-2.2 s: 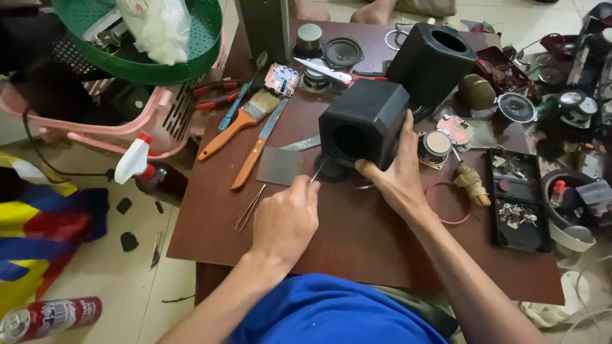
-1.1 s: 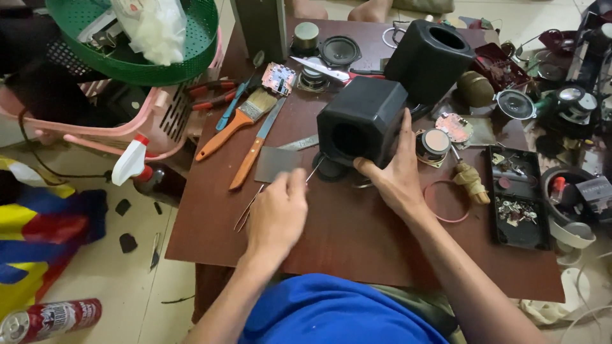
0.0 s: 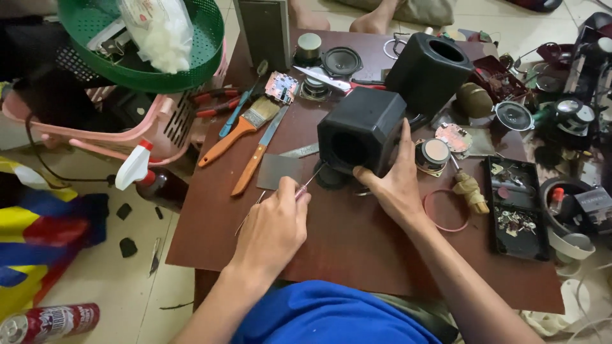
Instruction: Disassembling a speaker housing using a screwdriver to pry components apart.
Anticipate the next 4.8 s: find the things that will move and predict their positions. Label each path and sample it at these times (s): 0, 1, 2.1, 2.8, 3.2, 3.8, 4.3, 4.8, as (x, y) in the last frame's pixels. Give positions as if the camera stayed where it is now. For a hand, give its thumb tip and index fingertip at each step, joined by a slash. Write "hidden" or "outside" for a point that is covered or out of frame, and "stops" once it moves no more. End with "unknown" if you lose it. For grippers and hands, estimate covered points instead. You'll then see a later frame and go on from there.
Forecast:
left hand: (306, 198)/(296, 195) (316, 203)/(297, 195) (297, 182)/(298, 205) (300, 186)/(292, 208) (303, 182)/(290, 198) (317, 193)/(298, 193) (312, 193)/(296, 186) (297, 185)/(291, 211)

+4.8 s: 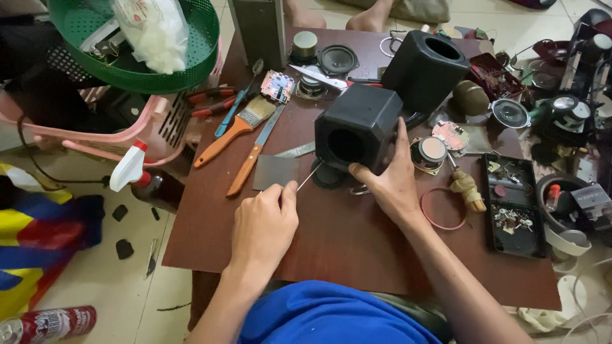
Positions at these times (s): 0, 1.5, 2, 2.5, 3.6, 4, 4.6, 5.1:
red-handled screwdriver: (299, 187) (305, 185) (302, 186) (300, 188) (296, 187) (294, 187) (306, 177) (302, 185)
left hand: (294, 186)/(288, 211) (302, 182)/(290, 207) (298, 185)/(288, 211) (293, 182)/(290, 210) (298, 195)/(283, 189) (303, 197)/(286, 188) (304, 186)/(287, 200) (298, 185)/(287, 209)

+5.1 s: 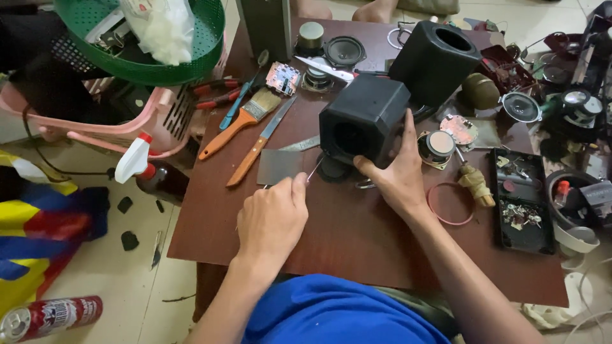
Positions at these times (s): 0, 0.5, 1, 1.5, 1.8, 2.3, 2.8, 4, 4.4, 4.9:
black speaker housing: (363, 121) (364, 120) (362, 120) (364, 120) (367, 119) (372, 114) (373, 114) (378, 118) (378, 118) (343, 137)
red-handled screwdriver: (309, 179) (307, 178) (306, 180) (302, 181) (317, 173) (342, 198) (311, 188) (285, 151) (283, 151) (273, 149)
black round rubber disc: (334, 169) (334, 169) (334, 169) (334, 169) (334, 169) (334, 165) (311, 169) (294, 175) (286, 173) (272, 169)
grey square sheet: (279, 167) (279, 167) (279, 167) (279, 167) (279, 167) (279, 167) (275, 164) hidden hidden (257, 166)
left hand: (305, 178)/(293, 203) (302, 174)/(295, 202) (301, 177)/(296, 202) (320, 180)/(298, 187) (310, 176)/(313, 213) (344, 203)/(332, 200) (318, 195)/(301, 195) (299, 163)/(283, 163) (299, 160)/(283, 169) (292, 130)/(309, 137)
right hand: (354, 163)/(408, 110) (353, 162)/(410, 111) (352, 162)/(408, 110) (352, 161)/(409, 108) (355, 157)/(412, 109) (360, 144)/(412, 108) (362, 146)/(412, 108) (374, 146)/(410, 107) (382, 138)/(401, 112) (342, 177)/(389, 122)

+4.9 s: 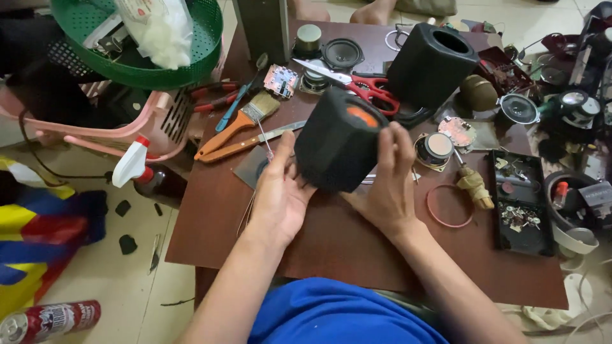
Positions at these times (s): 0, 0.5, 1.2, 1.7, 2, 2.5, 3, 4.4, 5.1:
black speaker housing: (340, 140) (337, 145) (368, 128) (374, 122) (373, 122) (372, 123) (372, 122) (364, 123) (362, 123)
red-handled screwdriver: (271, 153) (274, 160) (286, 169) (324, 176) (313, 183) (314, 182) (308, 184) (310, 175) (306, 177)
left hand: (289, 134)/(307, 141) (293, 146)/(306, 151) (303, 161)/(313, 171) (329, 189)/(328, 197) (320, 192)/(311, 196) (321, 191)/(305, 199) (321, 190)/(301, 184) (306, 175)/(300, 198) (314, 182)/(298, 179)
right hand: (340, 180)/(386, 126) (341, 174)/(364, 138) (364, 155)/(414, 117) (376, 142)/(409, 116) (377, 143)/(409, 116) (370, 146)/(410, 113) (367, 150)/(412, 116) (353, 159)/(412, 115) (353, 160)/(412, 112)

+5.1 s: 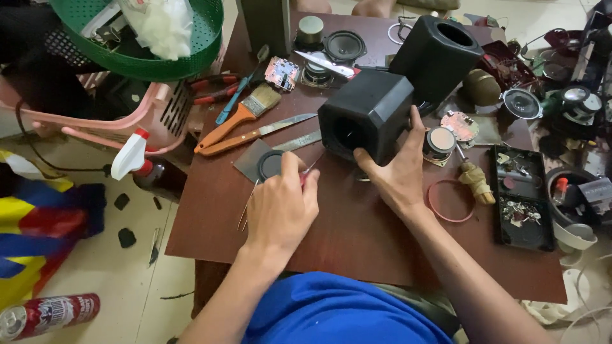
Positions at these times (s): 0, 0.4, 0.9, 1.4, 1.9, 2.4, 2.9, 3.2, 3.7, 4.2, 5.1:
black speaker housing: (364, 117) (368, 116) (366, 118) (369, 117) (371, 111) (368, 112) (353, 122) (357, 118) (357, 118) (359, 121) (376, 118)
red-handled screwdriver: (308, 171) (309, 176) (307, 174) (308, 176) (308, 175) (314, 175) hidden hidden hidden (314, 181) (324, 170)
black round rubber disc: (274, 165) (274, 165) (274, 165) (274, 165) (274, 165) (269, 155) (274, 157) (274, 157) (274, 157) (270, 166) (263, 175)
left hand: (316, 176)/(300, 173) (320, 187)/(301, 177) (311, 180)/(295, 180) (299, 181)/(293, 205) (298, 184)/(294, 194) (337, 185)/(309, 143) (368, 161)/(317, 96) (364, 156)/(322, 96) (366, 156)/(323, 95) (306, 193)/(300, 183) (323, 145)/(320, 141)
right hand: (355, 154)/(415, 106) (355, 152)/(415, 107) (353, 155)/(417, 106) (355, 171)/(431, 102) (352, 153)/(430, 98) (386, 110)/(386, 126) (341, 148)/(359, 116) (340, 144)/(351, 125) (341, 146)/(353, 125) (363, 115)/(379, 123) (380, 139)/(410, 111)

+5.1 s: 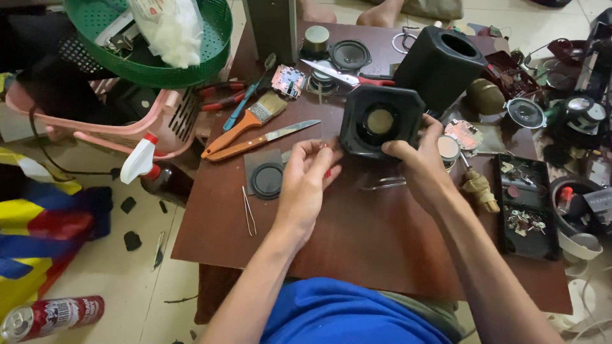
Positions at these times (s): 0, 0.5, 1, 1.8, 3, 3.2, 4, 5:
black speaker housing: (381, 122) (391, 119) (388, 121) (390, 124) (383, 127) (384, 127) (380, 127) (393, 124)
red-handled screwdriver: (329, 173) (318, 178) (324, 175) (328, 175) (318, 183) (319, 181) (316, 183) (333, 170)
left hand: (328, 148)/(326, 145) (321, 185)/(317, 179) (330, 182)/(321, 177) (322, 177)/(323, 185) (319, 197)/(312, 187) (324, 191)/(309, 194) (323, 192)/(306, 200) (335, 183)/(322, 175)
right hand: (385, 143)/(415, 116) (398, 132)/(434, 93) (386, 144)/(435, 95) (386, 156)/(443, 100) (375, 164)/(438, 103) (375, 163)/(440, 104) (374, 164)/(435, 103) (389, 152)/(445, 105)

